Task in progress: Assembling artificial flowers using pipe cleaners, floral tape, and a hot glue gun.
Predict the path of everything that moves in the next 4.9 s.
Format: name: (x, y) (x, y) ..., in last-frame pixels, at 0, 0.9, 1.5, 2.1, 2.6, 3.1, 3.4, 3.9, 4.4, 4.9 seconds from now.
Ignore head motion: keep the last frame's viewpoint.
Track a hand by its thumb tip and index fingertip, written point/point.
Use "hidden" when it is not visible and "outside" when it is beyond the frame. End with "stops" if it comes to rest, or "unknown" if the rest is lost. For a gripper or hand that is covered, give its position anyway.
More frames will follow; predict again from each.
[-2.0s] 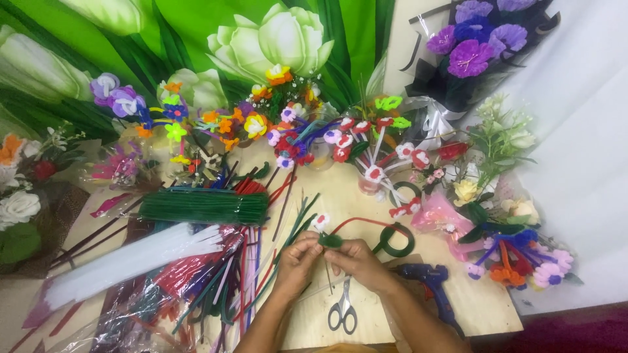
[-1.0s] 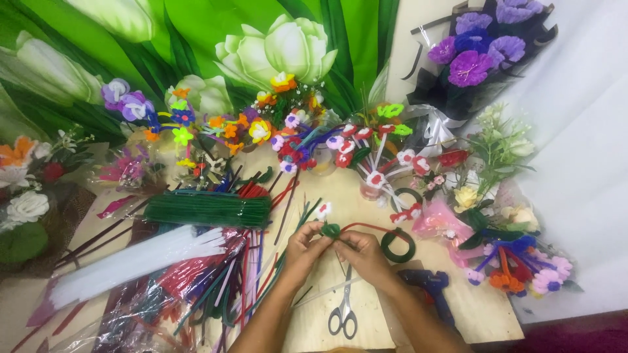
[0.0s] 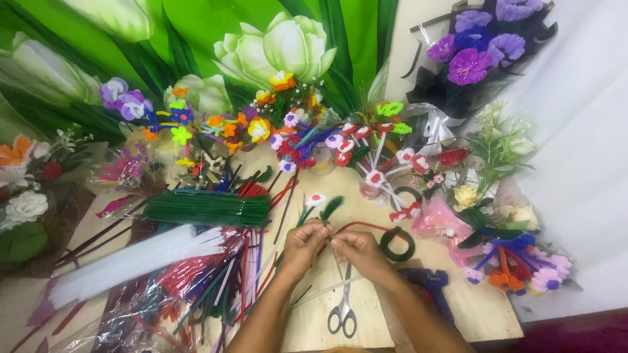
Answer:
white and red pipe cleaner flower with green leaf: (323, 216) (321, 214) (319, 215) (320, 225) (322, 232) (316, 237) (318, 232) (310, 232) stops
left hand: (328, 227)/(333, 228) (333, 232)/(329, 232) (319, 219)/(324, 217) (286, 204)/(315, 219) (311, 241)/(314, 226) (309, 239)/(318, 236) (306, 234)/(316, 234) (332, 244)/(327, 241) (328, 244)/(324, 244) (327, 248)/(328, 247)
right hand: (332, 241)/(326, 243) (335, 240)/(329, 244) (336, 237)/(330, 241) (337, 242)/(333, 248) (336, 243)/(331, 251) (337, 242)/(330, 247) (336, 241)/(330, 247) (331, 244)/(324, 249) (329, 252)/(322, 256) (326, 256)/(321, 261)

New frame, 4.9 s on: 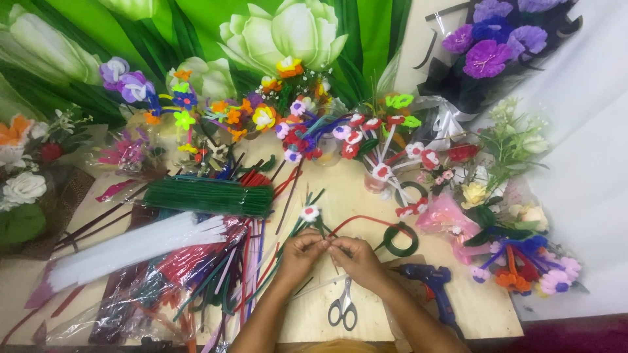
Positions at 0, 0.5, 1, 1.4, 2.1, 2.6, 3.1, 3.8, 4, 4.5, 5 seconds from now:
white and red pipe cleaner flower with green leaf: (314, 224) (330, 210) (334, 205) (323, 205) (324, 199) (319, 196) (319, 195) (323, 188) (320, 187) (319, 186) (325, 182)
roll of green floral tape: (400, 239) (400, 239) (400, 239) (400, 239) (399, 241) (395, 240) (393, 242) (390, 243) (389, 244) (389, 244) (384, 246)
left hand: (331, 242)/(332, 242) (336, 228)/(332, 230) (340, 228)/(341, 220) (335, 224)/(337, 225) (330, 218)/(337, 219) (327, 215)/(333, 213) (333, 221)/(335, 217) (334, 223)/(338, 214) (332, 226)/(330, 219) (336, 228)/(336, 222) (337, 229)/(336, 228)
right hand: (330, 250)/(324, 256) (335, 239)/(330, 242) (343, 234)/(335, 234) (342, 235)/(335, 238) (341, 235)/(334, 242) (339, 235)/(332, 240) (338, 237)/(333, 244) (337, 238)/(334, 244) (338, 236)/(333, 242) (339, 237)/(333, 241) (335, 242)/(333, 245)

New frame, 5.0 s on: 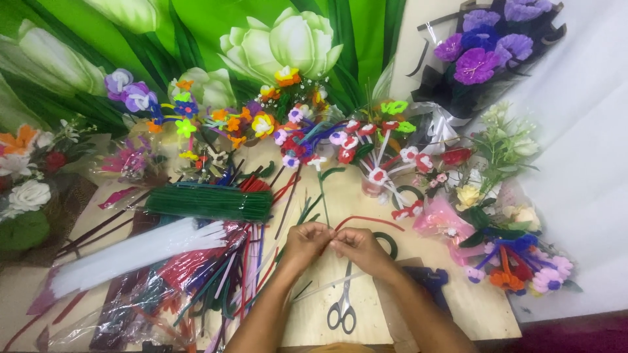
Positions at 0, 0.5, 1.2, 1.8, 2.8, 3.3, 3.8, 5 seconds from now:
white and red pipe cleaner flower with green leaf: (322, 185) (306, 194) (292, 197) (294, 197) (295, 202) (293, 204) (284, 204) (303, 234)
gray-handled scissors: (343, 305) (343, 305) (346, 295) (362, 323) (344, 285) (341, 283) (348, 293) (347, 296)
left hand: (334, 232)/(334, 230) (331, 239)/(334, 236) (319, 242)/(317, 242) (319, 242)/(315, 246) (329, 244)/(325, 247) (325, 246)/(322, 247) (323, 246)/(321, 246) (345, 266)/(349, 271)
right hand: (333, 244)/(330, 247) (335, 241)/(332, 246) (339, 315)/(346, 306) (377, 345)/(377, 340) (342, 306)/(338, 298) (342, 297)/(336, 296) (341, 314)/(352, 308) (352, 278)/(352, 275)

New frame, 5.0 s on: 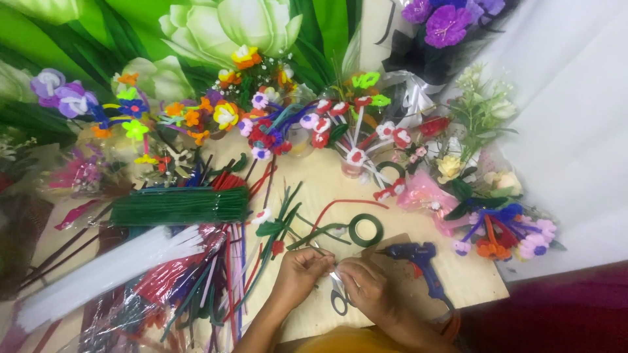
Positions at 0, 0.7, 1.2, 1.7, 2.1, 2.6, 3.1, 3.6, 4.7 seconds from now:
white and red pipe cleaner flower with green leaf: (285, 231) (265, 235) (276, 237) (286, 238) stops
blue hot glue gun: (417, 257) (416, 255) (415, 259) (406, 262) (402, 262) (402, 263) (400, 263) (402, 263) (414, 264)
left hand: (332, 259)/(336, 263) (322, 248)/(326, 244) (326, 247)/(329, 242) (337, 254)/(342, 251) (337, 253)/(342, 251) (337, 252)/(342, 251) (334, 251)/(339, 250) (333, 251)/(338, 250) (329, 245)/(331, 245)
right hand: (340, 270)/(340, 267) (408, 271)/(426, 272) (408, 277)/(415, 267) (402, 277)/(418, 284) (398, 280)/(410, 272) (400, 279)/(412, 264) (400, 281)/(411, 277) (402, 281)/(413, 268) (409, 277)/(421, 272)

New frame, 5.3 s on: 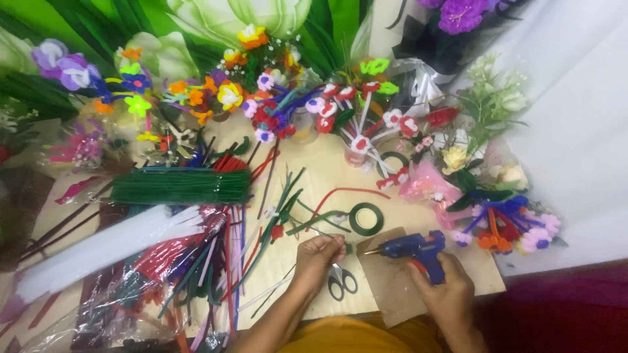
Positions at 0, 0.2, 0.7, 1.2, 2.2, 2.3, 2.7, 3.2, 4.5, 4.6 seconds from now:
white and red pipe cleaner flower with green leaf: (296, 221) (298, 222) (295, 223) (296, 223) (296, 219) (298, 220) (300, 224) (302, 226) (333, 219) (335, 223)
blue hot glue gun: (418, 249) (413, 250) (405, 247) (402, 250) (403, 255) (415, 254) stops
left hand: (340, 241)/(344, 243) (346, 242)/(348, 247) (343, 242)/(344, 247) (343, 242)/(344, 248) (345, 240)/(346, 243) (347, 241)/(348, 247) (348, 248)/(351, 249) (352, 251)/(354, 254) (348, 259)/(354, 253) (348, 259)/(355, 252)
right hand: (411, 270)/(432, 257) (406, 267)/(426, 258) (401, 263)/(422, 254) (401, 266)/(420, 254) (388, 264)/(403, 239) (367, 266)/(378, 239) (356, 262)/(365, 236) (355, 260)/(363, 239) (350, 281)/(342, 284) (350, 281)/(342, 283)

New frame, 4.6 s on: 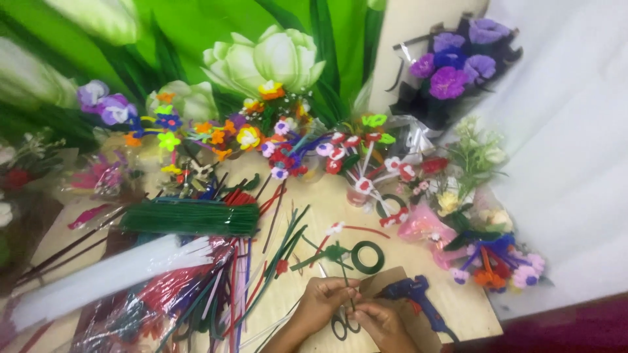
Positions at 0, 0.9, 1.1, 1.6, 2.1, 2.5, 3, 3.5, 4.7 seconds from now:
white and red pipe cleaner flower with green leaf: (339, 254) (358, 262) (349, 256) (335, 265) (336, 264) (347, 249) (330, 249) (350, 249) (343, 263)
left hand: (353, 289)/(359, 283) (342, 268)/(344, 260) (306, 243)/(324, 253) (322, 267)/(322, 275) (320, 272)/(322, 278) (297, 239)/(329, 237) (343, 254)/(343, 245) (355, 262)/(359, 258) (334, 251)/(344, 265)
right hand: (354, 312)/(346, 314) (352, 306)/(347, 309) (354, 305)/(350, 307) (352, 307)/(351, 314) (356, 302)/(353, 306) (365, 289)/(362, 289) (353, 294)/(351, 294) (355, 251)/(355, 242) (358, 281)/(351, 277)

